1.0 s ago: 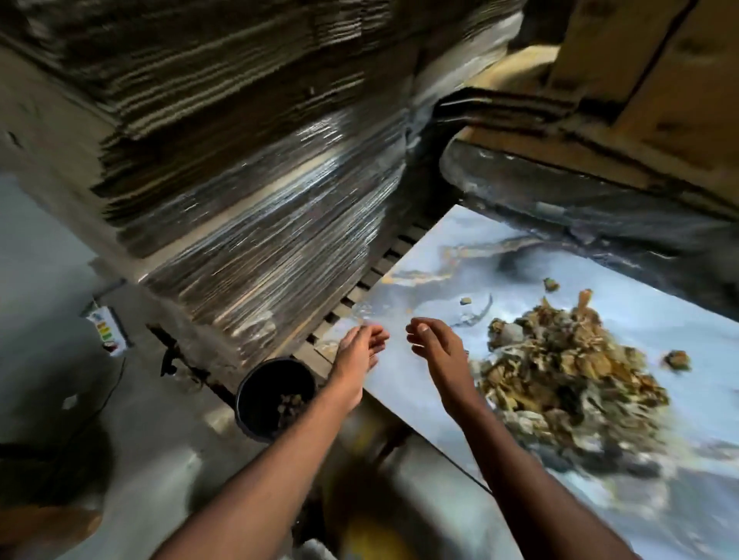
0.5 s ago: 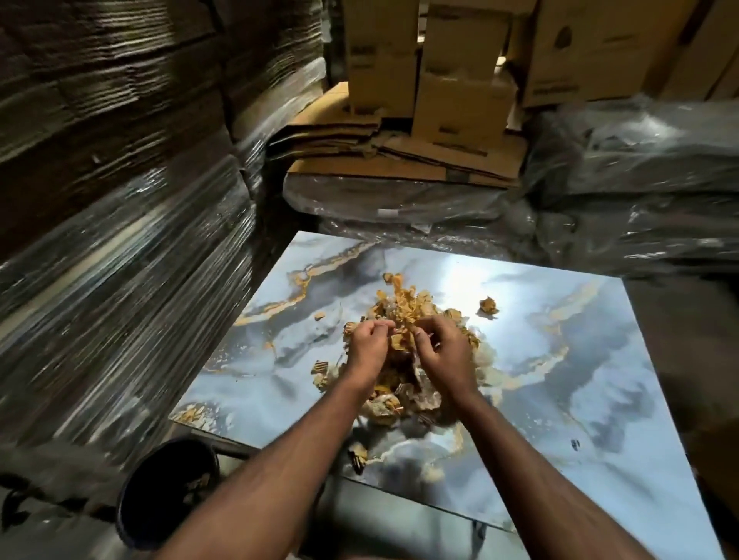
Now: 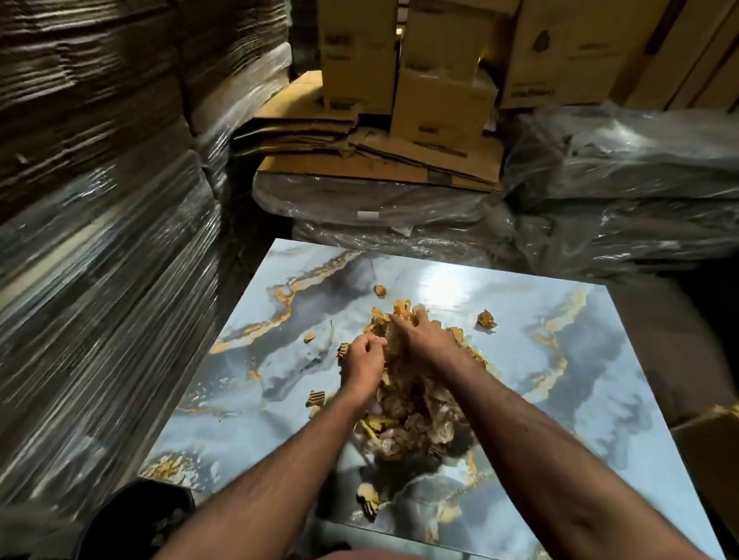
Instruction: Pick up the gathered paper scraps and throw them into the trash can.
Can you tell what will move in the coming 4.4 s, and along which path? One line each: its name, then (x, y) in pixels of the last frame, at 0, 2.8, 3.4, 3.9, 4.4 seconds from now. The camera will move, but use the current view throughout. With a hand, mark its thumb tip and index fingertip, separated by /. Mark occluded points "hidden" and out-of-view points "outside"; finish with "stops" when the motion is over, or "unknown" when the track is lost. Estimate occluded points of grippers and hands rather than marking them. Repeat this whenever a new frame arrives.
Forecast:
wad of brown paper scraps: (395, 333) (453, 227) (452, 234) (482, 218) (493, 213)
left hand: (377, 341)/(389, 342) (468, 220)/(469, 225) (448, 195)/(446, 203) (486, 214)/(495, 210) (495, 204)/(493, 195)
right hand: (405, 372)/(393, 313) (478, 190)/(445, 209) (497, 240)/(448, 240) (509, 200)/(482, 203) (495, 214)/(481, 208)

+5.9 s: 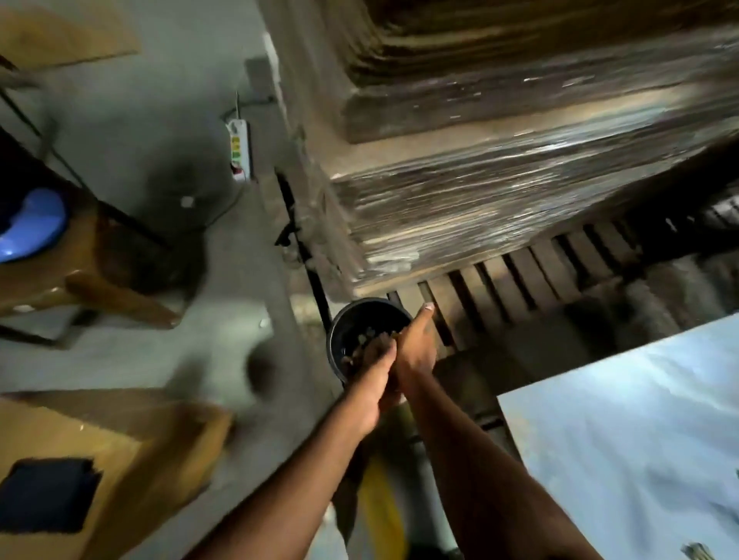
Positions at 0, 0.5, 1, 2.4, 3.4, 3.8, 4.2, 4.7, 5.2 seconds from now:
wad of brown paper scraps: (390, 344) (372, 339) (367, 336) hidden hidden hidden hidden hidden hidden
left hand: (396, 338)/(405, 358) (360, 332)/(378, 343) (365, 329)/(353, 327) outside outside outside outside outside outside
right hand: (432, 302)/(408, 323) (407, 319)/(396, 326) (415, 316)/(389, 321) outside outside outside outside outside unknown

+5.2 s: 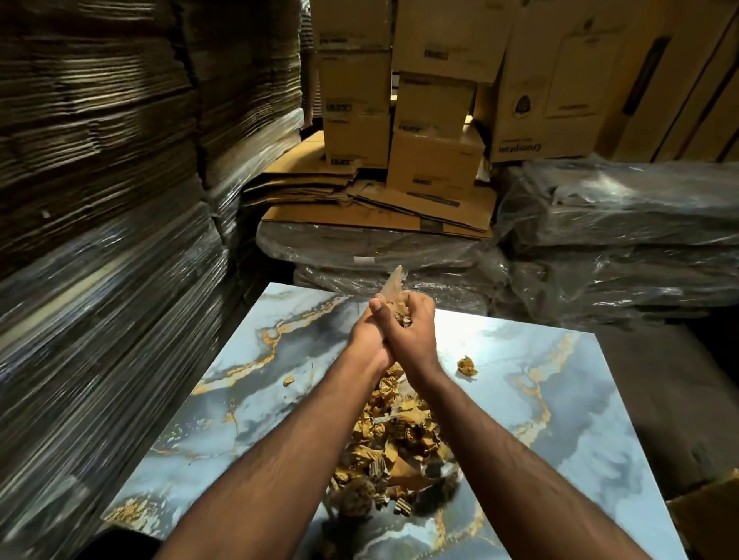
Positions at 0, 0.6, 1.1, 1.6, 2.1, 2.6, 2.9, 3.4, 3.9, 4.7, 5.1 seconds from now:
wad of paper and clear tape scraps: (396, 307) (415, 290) (410, 298) (414, 316) (380, 352) (146, 438) (118, 500) outside outside outside outside
left hand: (386, 299)/(404, 302) (357, 294)/(388, 308) (391, 267)/(425, 286) (422, 302)/(429, 307) (361, 335)/(401, 330) (104, 439)/(124, 435) outside outside outside (8, 538)/(12, 525) (217, 420)/(225, 408)
right hand: (372, 299)/(387, 308) (409, 277)/(416, 268) (407, 295)/(406, 290) (413, 331)/(420, 296) (392, 334)/(387, 343) (87, 450)/(98, 451) outside outside (32, 541)/(41, 558) (24, 467)/(26, 489) (215, 389)/(214, 383)

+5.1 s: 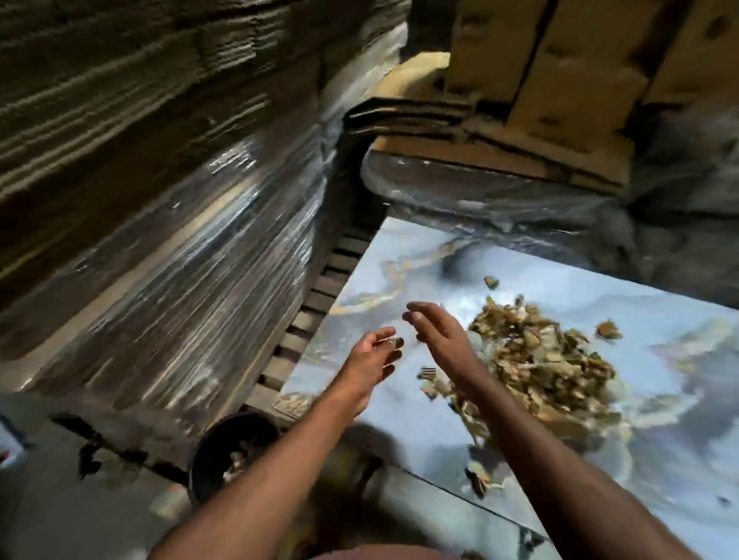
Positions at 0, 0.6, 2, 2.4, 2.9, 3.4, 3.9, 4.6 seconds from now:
wad of brown cardboard scraps: hidden (524, 403) (497, 388) (522, 341) (566, 301) (566, 283) (565, 270) (575, 266)
left hand: (394, 342)/(397, 332) (504, 371)/(497, 363) (467, 382)/(480, 373) (508, 304)/(502, 313) (560, 275)/(572, 295) (573, 237)/(597, 273) (566, 256)/(575, 261) (555, 231)/(548, 242)
right hand: (412, 313)/(404, 307) (527, 426)/(540, 371) (498, 403)/(499, 381) (540, 349)/(527, 342) (589, 277)/(584, 294) (602, 253)/(582, 269) (593, 252)/(567, 238) (619, 273)/(611, 280)

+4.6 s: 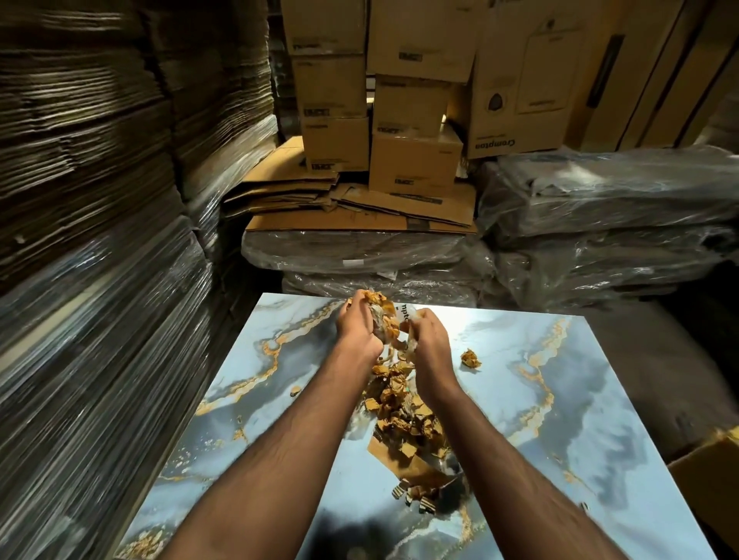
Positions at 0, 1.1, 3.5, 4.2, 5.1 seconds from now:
wad of brown cardboard scraps: (387, 319) (378, 357) outside outside outside
left hand: (367, 290)/(372, 299) (372, 336)/(401, 335) outside outside (384, 434)/(395, 426)
right hand: (415, 320)/(408, 328) (415, 318)/(400, 340) outside (50, 529)/outside (424, 443)/(426, 433)

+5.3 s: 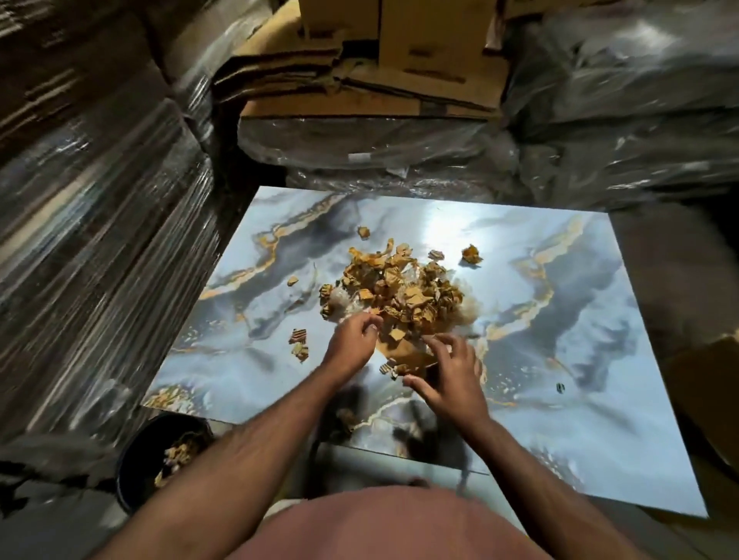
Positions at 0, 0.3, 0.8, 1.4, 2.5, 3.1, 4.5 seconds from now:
pile of brown paper scraps: (400, 294) (400, 294) (400, 294) (420, 302) (415, 302) (415, 303) (418, 310)
left hand: (372, 327)/(384, 321) (328, 331)/(327, 316) (317, 351)/(317, 326) (308, 318)/(318, 300) (330, 315)/(340, 297) (319, 294)/(326, 286) (334, 321)/(336, 293)
right hand: (404, 374)/(423, 338) (381, 400)/(410, 340) (321, 397)/(371, 347) (341, 361)/(373, 338) (318, 338)/(344, 295) (322, 334)/(333, 314) (317, 341)/(341, 304)

